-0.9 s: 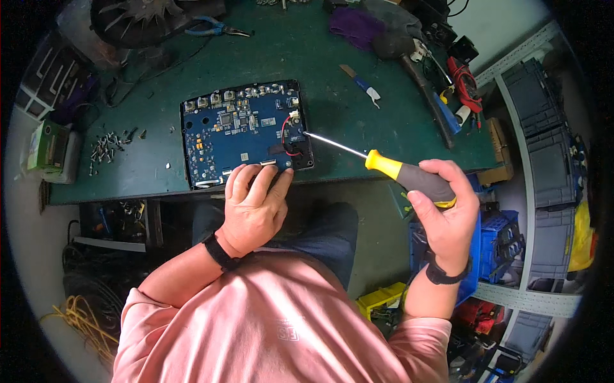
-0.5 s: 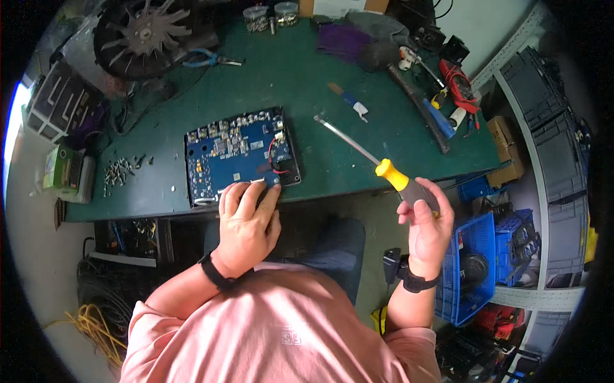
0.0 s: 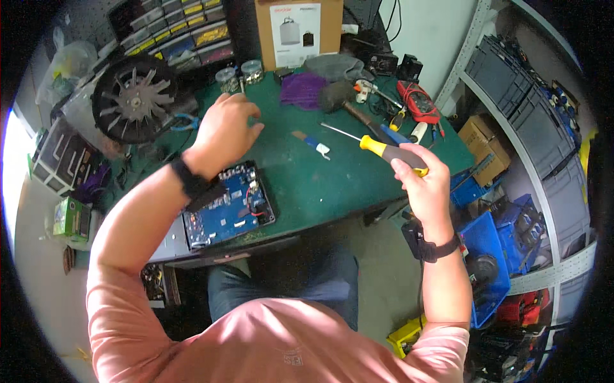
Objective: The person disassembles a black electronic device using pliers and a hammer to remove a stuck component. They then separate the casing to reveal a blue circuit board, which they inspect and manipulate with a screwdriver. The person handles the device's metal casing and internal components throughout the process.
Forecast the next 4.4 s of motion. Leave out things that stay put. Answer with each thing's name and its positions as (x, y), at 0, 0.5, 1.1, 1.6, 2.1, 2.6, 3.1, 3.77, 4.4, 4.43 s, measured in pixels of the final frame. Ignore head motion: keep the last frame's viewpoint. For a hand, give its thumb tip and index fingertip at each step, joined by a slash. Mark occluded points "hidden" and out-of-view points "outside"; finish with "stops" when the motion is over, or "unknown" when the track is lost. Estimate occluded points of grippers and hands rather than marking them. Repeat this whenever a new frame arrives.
yellow and black screwdriver: (373, 146) (355, 116) (330, 93) (327, 101) (335, 101) (346, 94) (358, 116) (334, 153) (324, 164) (323, 165)
left hand: (256, 128)/(254, 115) (275, 99)/(275, 96) (290, 80)/(290, 85) (290, 81)/(295, 80) (290, 82)/(293, 83) (284, 86)/(289, 87) (291, 54)/(298, 57) (202, 105)/(216, 98) (164, 119)/(182, 114) (165, 120)/(182, 116)
right hand: (394, 164)/(401, 150) (369, 127)/(375, 120) (341, 96)/(348, 97) (351, 102)/(337, 112) (348, 122)/(351, 102) (364, 109)/(360, 104) (383, 137)/(372, 126) (353, 193)/(359, 157) (344, 206)/(358, 173) (342, 207)/(357, 176)

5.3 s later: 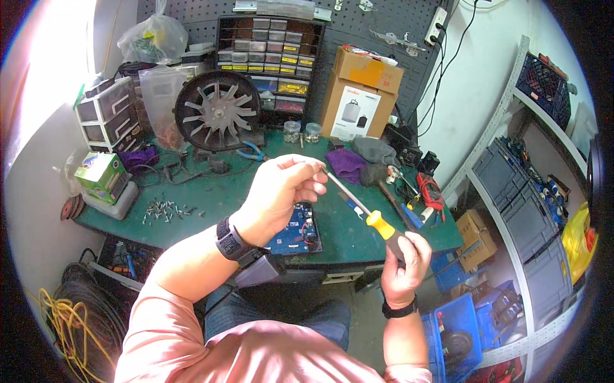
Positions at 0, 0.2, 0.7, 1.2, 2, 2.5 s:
yellow and black screwdriver: (377, 222) (387, 221) (371, 229) (365, 231) stops
left hand: (313, 164)/(318, 165) (316, 163)/(322, 164) (332, 168)/(338, 164) (330, 169)/(334, 170) (324, 172)/(330, 171) (310, 165)/(314, 169)
right hand: (389, 247)/(401, 238) (390, 247)/(408, 234) (388, 257)/(381, 236) (384, 256)/(369, 242) (373, 260)/(379, 243) (375, 261)/(380, 243)

